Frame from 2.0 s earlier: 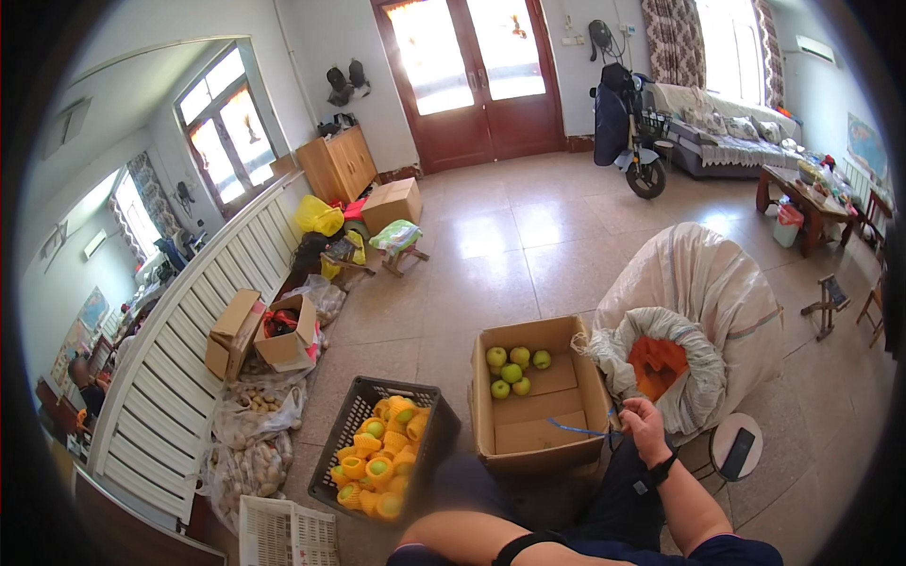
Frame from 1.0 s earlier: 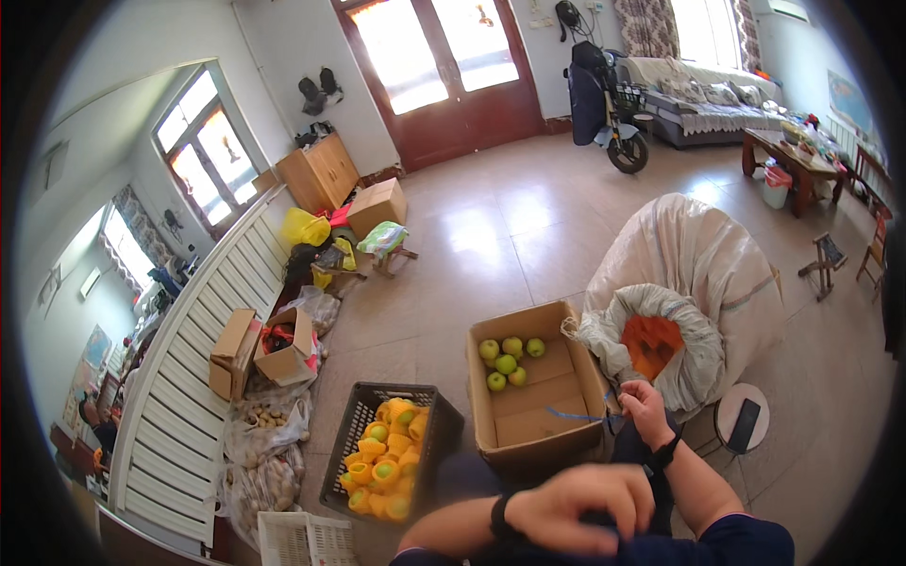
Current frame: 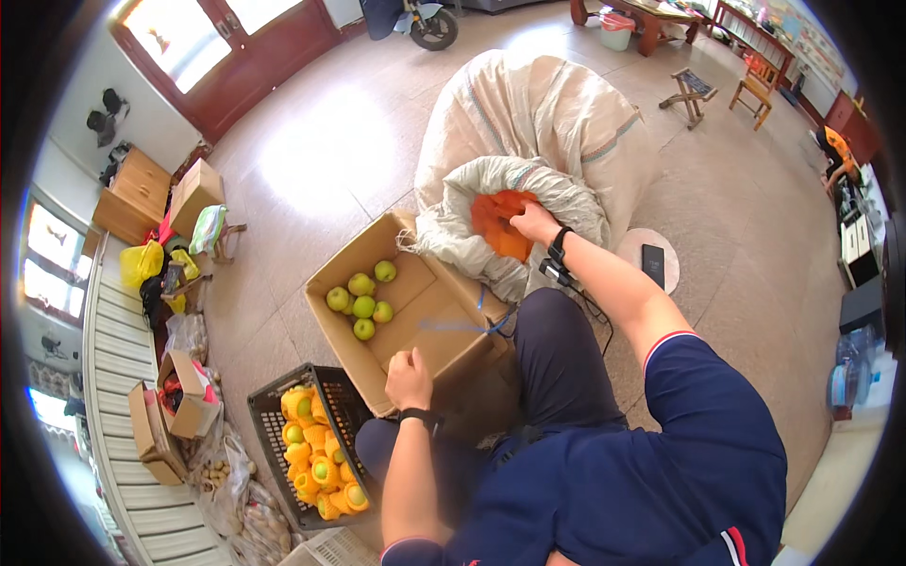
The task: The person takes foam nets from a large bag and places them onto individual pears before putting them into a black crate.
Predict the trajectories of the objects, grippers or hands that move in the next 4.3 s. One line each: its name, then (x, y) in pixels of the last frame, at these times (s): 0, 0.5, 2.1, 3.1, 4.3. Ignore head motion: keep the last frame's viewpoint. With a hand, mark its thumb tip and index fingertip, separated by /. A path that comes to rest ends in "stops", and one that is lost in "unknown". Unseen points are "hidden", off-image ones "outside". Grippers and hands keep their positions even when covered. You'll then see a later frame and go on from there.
yellow foam net: hidden hidden (521, 240) (468, 373) (426, 361)
left hand: (422, 342)/(419, 351) (423, 343)/(420, 350) (410, 344)/(411, 347) (455, 373)/(450, 361) (420, 373)/(415, 365)
right hand: (519, 214)/(524, 195) (550, 204)/(550, 188) (529, 228)/(526, 222) (445, 357)/(446, 345) (449, 361)/(430, 351)

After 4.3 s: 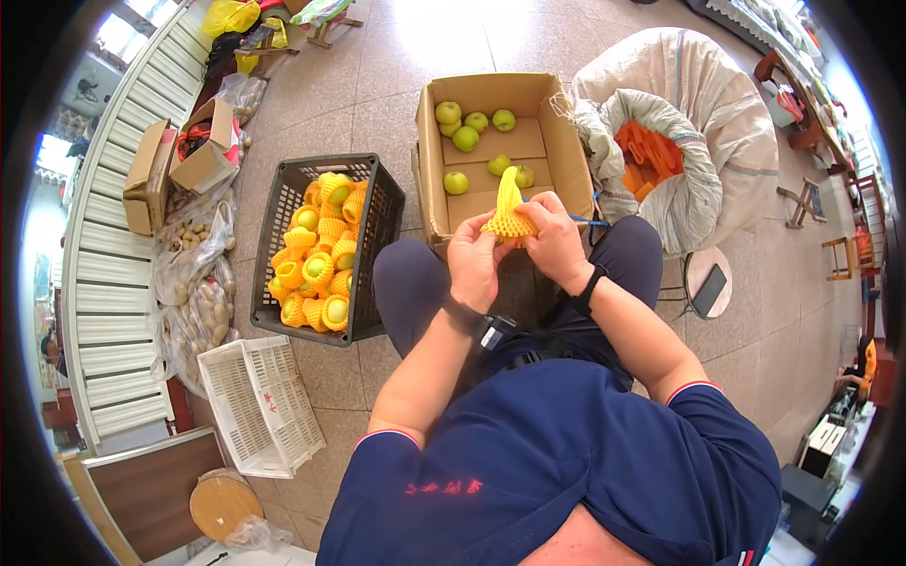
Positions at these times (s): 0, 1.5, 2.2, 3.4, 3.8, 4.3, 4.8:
yellow foam net: (508, 212) (500, 226) (503, 222) (482, 202) stops
green pear: (524, 177) (524, 177) (524, 177) (524, 177) (520, 176) (519, 179) (521, 158)
left hand: (494, 221)/(493, 210) (465, 215)/(474, 209) (497, 224)/(491, 206) (477, 196)/(471, 186) stops
right hand: (529, 225)/(520, 205) (524, 221)/(512, 212) (509, 225)/(506, 203) (497, 191)/(502, 182) (528, 174)/(529, 161) (530, 181)/(523, 165) (517, 168)/(524, 147)

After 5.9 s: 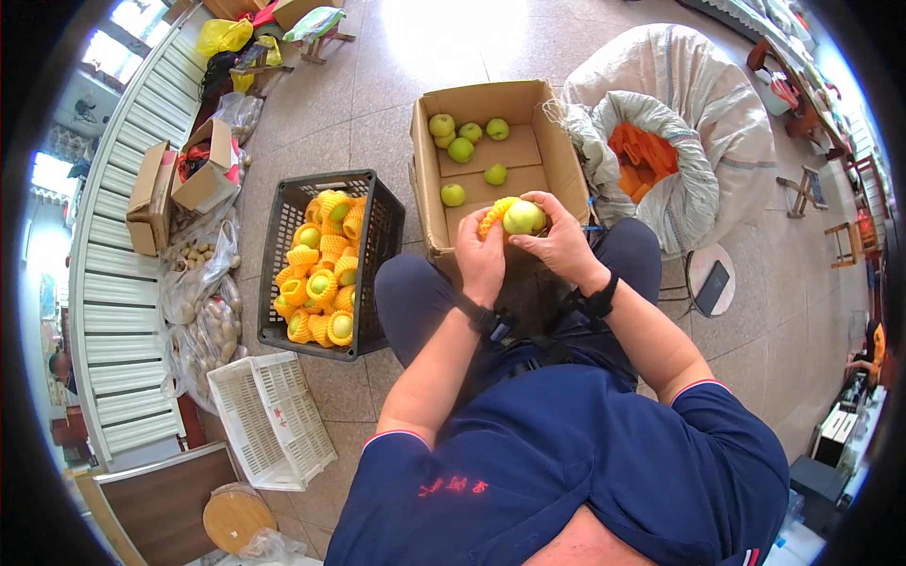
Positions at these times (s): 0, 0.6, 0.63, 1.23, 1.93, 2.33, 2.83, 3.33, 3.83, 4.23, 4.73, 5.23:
yellow foam net: (495, 215) (500, 219) (500, 219) (507, 225) (503, 230) (504, 229) (507, 234) (510, 229) (508, 229) (513, 235) stops
green pear: (524, 219) (519, 224) (518, 224) (521, 226) (503, 227) (501, 227) (506, 232) (515, 233) (517, 233) (506, 234) (504, 234) (513, 233)
left hand: (496, 217)/(493, 208) (507, 222)/(499, 208) (506, 223)/(499, 209) (508, 227)/(502, 210) (492, 223)/(493, 207) (493, 227)/(486, 207) (494, 228)/(499, 210) (495, 231)/(494, 216) (514, 237)/(495, 214) (499, 226)/(496, 216) (492, 227)/(491, 216) (520, 254)/(495, 215)
right hand: (512, 235)/(519, 199) (520, 238)/(524, 203) (521, 239)/(524, 204) (527, 236)/(532, 205) (528, 231)/(531, 228) (530, 232)/(530, 229) (518, 246)/(521, 211) (517, 248)/(530, 214) (522, 245)/(532, 214) (517, 248)/(527, 211) (526, 243)/(531, 214) (525, 236)/(526, 211)

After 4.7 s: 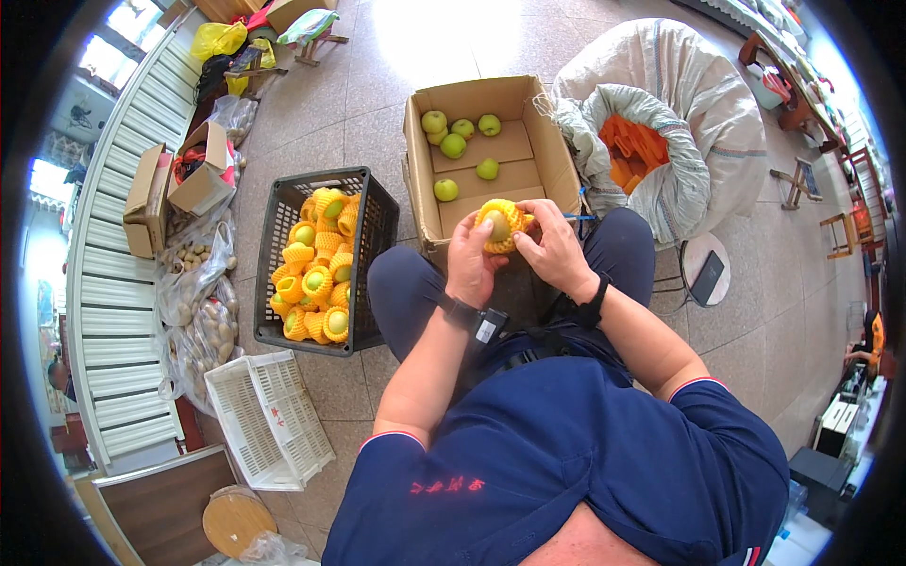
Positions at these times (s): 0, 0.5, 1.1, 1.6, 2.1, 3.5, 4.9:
yellow foam net: (501, 225) (506, 226) (498, 239) (334, 263) (293, 310) hidden hidden
green pear: (497, 225) (505, 224) (496, 236) (332, 263) (293, 310) hidden hidden
left hand: (485, 218)/(483, 208) (513, 244)/(488, 207) (503, 257)/(476, 218) (347, 264)/(314, 265) (303, 303)/(284, 312) (370, 225)/(370, 219) (391, 227)/(391, 219)
right hand: (519, 232)/(523, 204) (517, 226)/(518, 203) (511, 230)/(502, 212) (518, 225)/(514, 213) (520, 231)/(517, 218) (635, 154)/(641, 147) (624, 145)/(629, 136)

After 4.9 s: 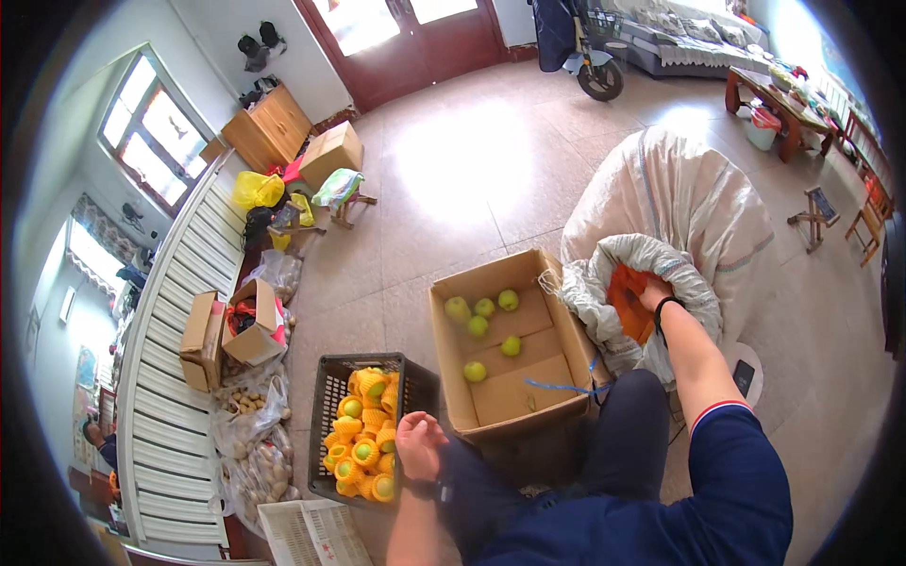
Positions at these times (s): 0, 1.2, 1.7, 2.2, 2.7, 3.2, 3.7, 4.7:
yellow foam net: hidden (599, 322) (527, 432) (531, 423) (522, 418) (521, 411) (524, 411) (520, 433)
left hand: (421, 419)/(421, 411) (462, 414)/(462, 407) (526, 430)/(524, 413) (526, 429)/(526, 413) (525, 422)/(518, 407) (511, 417)/(511, 408) (510, 423)/(510, 416) (494, 416)/(503, 417)
right hand: (636, 284)/(639, 271) (617, 324)/(616, 311) (535, 416)/(526, 408) (527, 430)/(531, 407) (537, 427)/(527, 416) (546, 418)/(536, 401) (546, 413)/(532, 405) (538, 409)/(532, 413)

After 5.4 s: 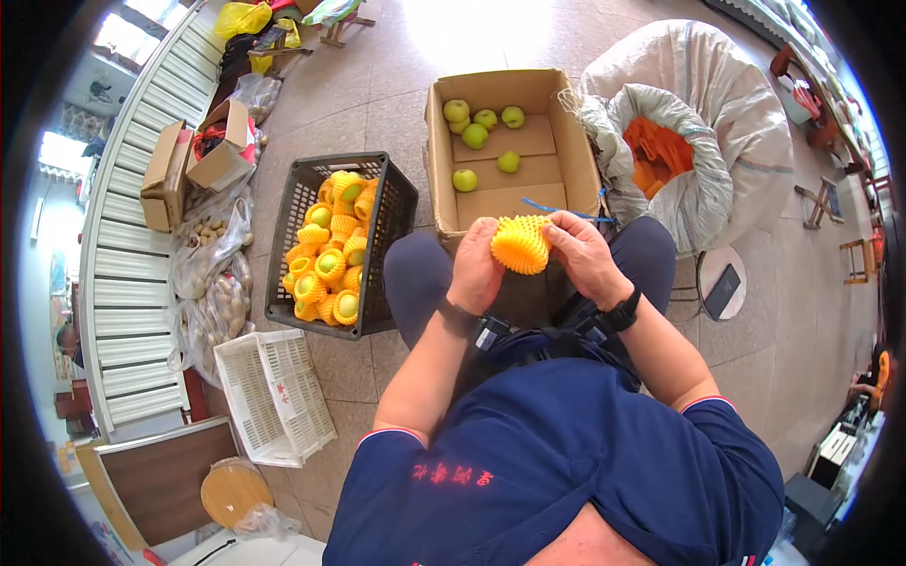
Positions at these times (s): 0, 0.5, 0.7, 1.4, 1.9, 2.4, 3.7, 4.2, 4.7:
yellow foam net: (521, 243) (521, 242) (527, 237) (490, 209) (498, 210) (500, 214) (502, 208) (490, 210) (507, 213)
green pear: (512, 117) (512, 117) (512, 117) (512, 117) (512, 117) (512, 117) (521, 132) (539, 163) (549, 199)
left hand: (489, 217)/(501, 221) (493, 217)/(501, 217) (514, 225)/(506, 208) (479, 202)/(473, 180) (488, 203)/(478, 188) (494, 211)/(482, 192) (492, 207)/(481, 188) (481, 198)/(470, 184) (498, 203)/(486, 183)
right hand: (547, 221)/(540, 224) (532, 243)/(536, 226) (538, 233)/(540, 221) (516, 212)/(525, 195) (523, 144)/(529, 131) (526, 132)/(527, 118) (517, 137)/(518, 117) (545, 165)/(540, 141) (553, 199)/(544, 173)

